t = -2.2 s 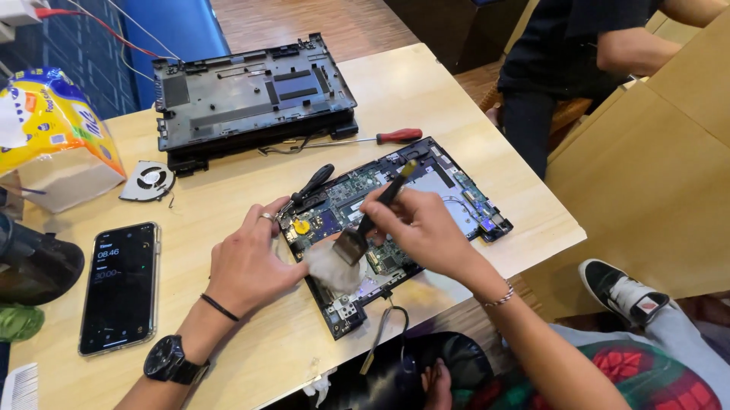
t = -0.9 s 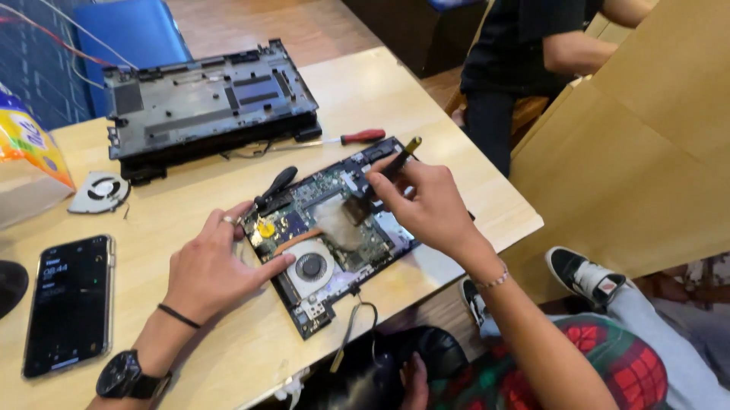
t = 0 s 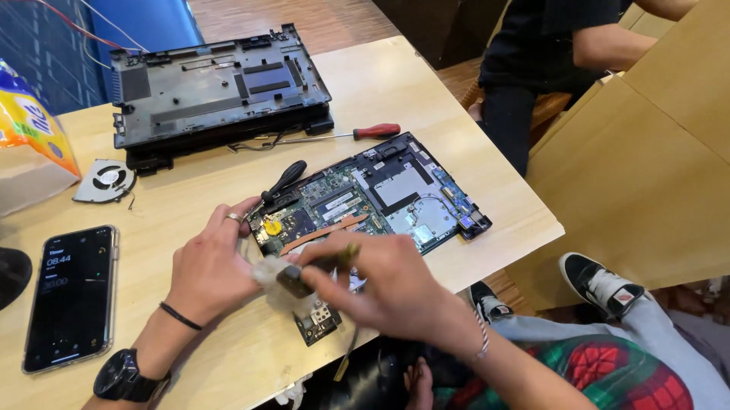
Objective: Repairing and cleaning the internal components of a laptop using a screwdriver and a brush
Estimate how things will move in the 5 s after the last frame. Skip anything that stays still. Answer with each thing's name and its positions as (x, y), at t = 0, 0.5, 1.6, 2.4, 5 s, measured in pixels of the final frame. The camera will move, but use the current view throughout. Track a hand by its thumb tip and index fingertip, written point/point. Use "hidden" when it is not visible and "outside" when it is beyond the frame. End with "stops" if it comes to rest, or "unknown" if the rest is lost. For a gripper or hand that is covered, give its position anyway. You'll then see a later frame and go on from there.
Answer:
black-handled brush with fluffy pale bristles: (308, 273) (369, 201) (409, 194) (427, 171) hidden
left hand: (285, 259)/(262, 204) (295, 254)/(260, 202) (290, 256)/(259, 203) (287, 257)/(255, 203) (263, 229)/(244, 218)
right hand: (307, 270)/(301, 258) (365, 196)/(363, 193) (413, 173)/(410, 170) (430, 153)/(427, 152) unknown

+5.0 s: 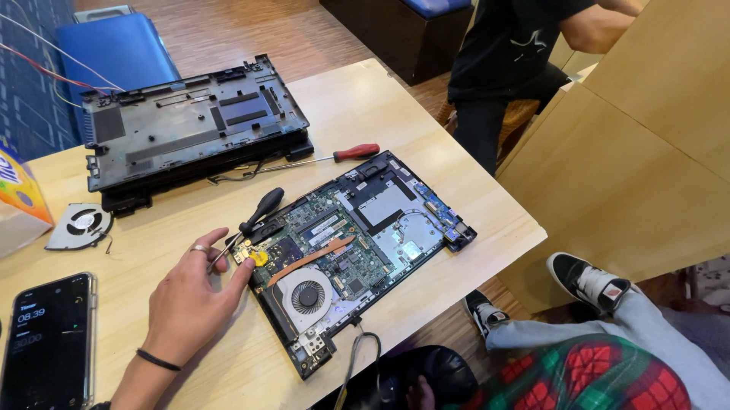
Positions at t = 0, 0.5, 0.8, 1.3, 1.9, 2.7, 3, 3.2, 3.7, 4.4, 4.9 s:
black-handled brush with fluffy pale bristles: hidden (348, 210) (350, 207) (366, 200) (362, 201) (352, 198) (361, 188) (344, 206) (393, 170) (366, 196) (372, 198)
black-handled screwdriver: (245, 229) (246, 229) (248, 228) (248, 229) (250, 230) (249, 232) (248, 230) (226, 222) (224, 225) stops
left hand: (248, 262)/(227, 252) (248, 262)/(230, 239) (251, 261)/(235, 270) (267, 267)/(239, 254) (275, 265)/(237, 239) (276, 265)/(238, 240) (271, 265)/(234, 237) (271, 265)/(223, 229) (266, 270)/(219, 233) stops

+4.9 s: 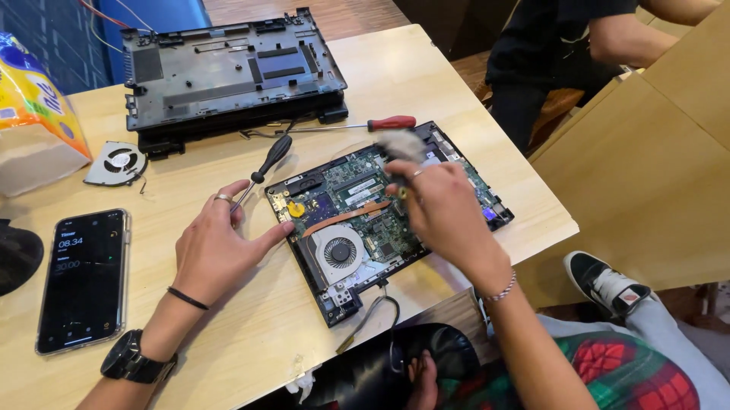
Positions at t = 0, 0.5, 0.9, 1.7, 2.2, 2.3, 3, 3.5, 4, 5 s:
black-handled brush with fluffy pale bristles: (403, 166) (494, 134) (359, 210) (410, 178) (344, 225) (340, 226) (361, 224) (371, 220) (396, 198) (360, 224)
left hand: (290, 225)/(245, 184) (288, 226)/(244, 185) (288, 225)/(245, 184) (285, 226)/(238, 181) (284, 223)/(240, 185) (284, 223)/(240, 186) (285, 222)/(241, 201) (284, 218)/(238, 236) stops
right hand: (406, 188)/(386, 174) (482, 131)/(477, 134) (373, 200)/(358, 202) (423, 158)/(411, 163) (359, 214)/(345, 218) (358, 215)/(341, 218) (349, 230)/(355, 230) (373, 211)/(374, 213) (385, 196)/(401, 214) (344, 234)/(349, 227)

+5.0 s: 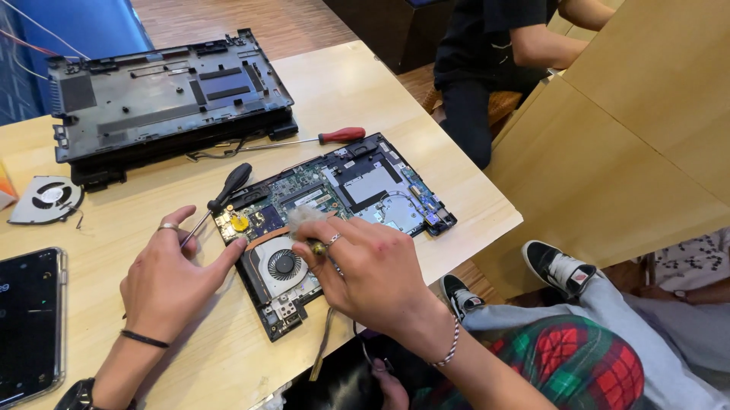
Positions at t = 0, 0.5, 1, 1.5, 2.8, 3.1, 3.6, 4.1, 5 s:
black-handled brush with fluffy pale bristles: (311, 235) (300, 245) (290, 255) (292, 255) (395, 194) (368, 213) (425, 191) (371, 248) (381, 252)
left hand: (238, 239)/(192, 262) (240, 238)/(191, 264) (240, 239)/(195, 262) (240, 239)/(193, 264) (241, 241)/(196, 263) (239, 242)/(195, 265) (236, 237)/(196, 246) (239, 238)/(198, 210) (238, 237)/(202, 219)
right hand: (296, 247)/(301, 239) (288, 256)/(293, 248) (286, 266)/(289, 260) (289, 263)/(291, 258) (393, 181)/(399, 188) (368, 202)/(369, 208) (401, 185)/(401, 194) (330, 255)/(316, 242) (344, 263)/(329, 256)

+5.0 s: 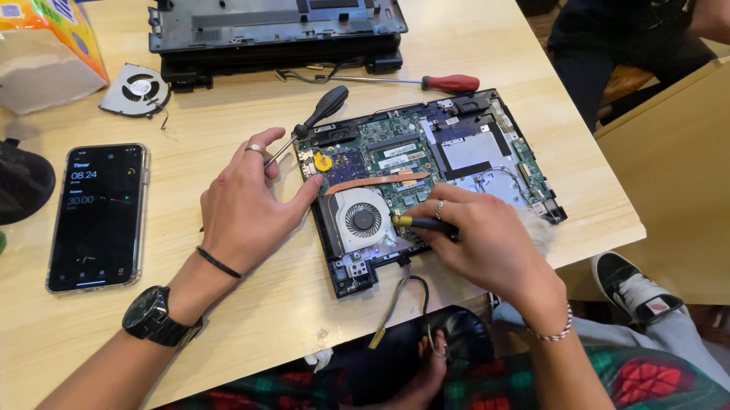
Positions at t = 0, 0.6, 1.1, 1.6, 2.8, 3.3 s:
black-handled brush with fluffy pale bristles: (470, 230) (455, 227) (459, 218) (443, 169) (586, 223) (563, 219)
black-handled screwdriver: (299, 133) (299, 131) (297, 129) (297, 128) (293, 117) (308, 140)
left hand: (316, 174)/(281, 145) (315, 174)/(280, 148) (315, 174)/(279, 140) (315, 173)/(278, 144) (303, 158)/(280, 131) (284, 152)/(285, 155)
right hand: (423, 230)/(407, 218) (400, 230)/(403, 225) (399, 230)/(431, 218) (399, 224)/(402, 191) (535, 218)/(521, 206) (507, 228)/(511, 212)

